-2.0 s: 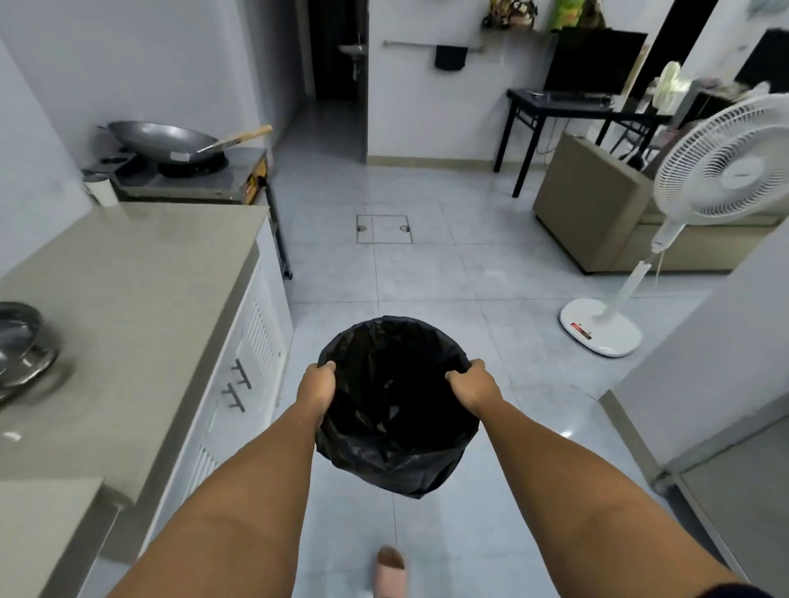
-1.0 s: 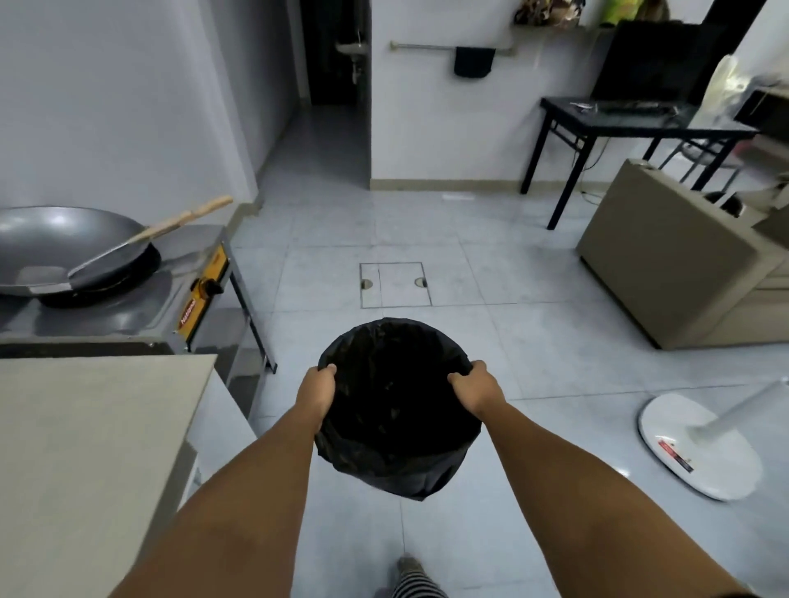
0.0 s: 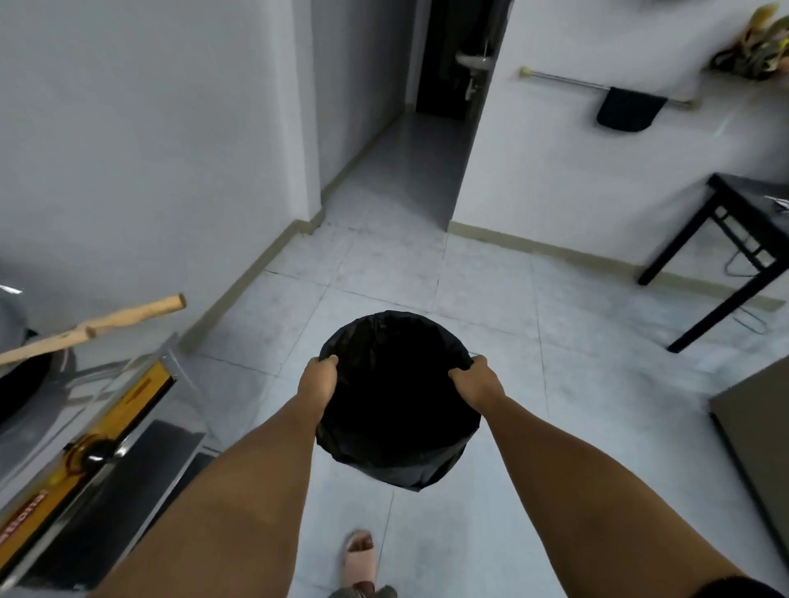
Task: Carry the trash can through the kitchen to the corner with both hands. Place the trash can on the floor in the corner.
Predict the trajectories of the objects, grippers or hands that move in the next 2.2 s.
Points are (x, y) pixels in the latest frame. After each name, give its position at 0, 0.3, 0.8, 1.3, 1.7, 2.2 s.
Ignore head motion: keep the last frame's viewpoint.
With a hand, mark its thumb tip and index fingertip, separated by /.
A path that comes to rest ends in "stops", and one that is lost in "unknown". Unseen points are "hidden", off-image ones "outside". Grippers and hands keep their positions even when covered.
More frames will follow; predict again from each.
black bag-lined trash can: (397, 399) (385, 324) (358, 274) (300, 286) (268, 332) (259, 366)
left hand: (332, 350)/(330, 359) (325, 299)/(322, 312) (306, 277)/(304, 289) (262, 300)/(256, 314) (240, 348)/(236, 360) (232, 385)/(227, 397)
right hand: (451, 365)/(467, 360) (428, 294)/(437, 292) (377, 241)/(378, 239) (311, 254)/(310, 253) (275, 305)/(273, 299) (264, 340)/(261, 332)

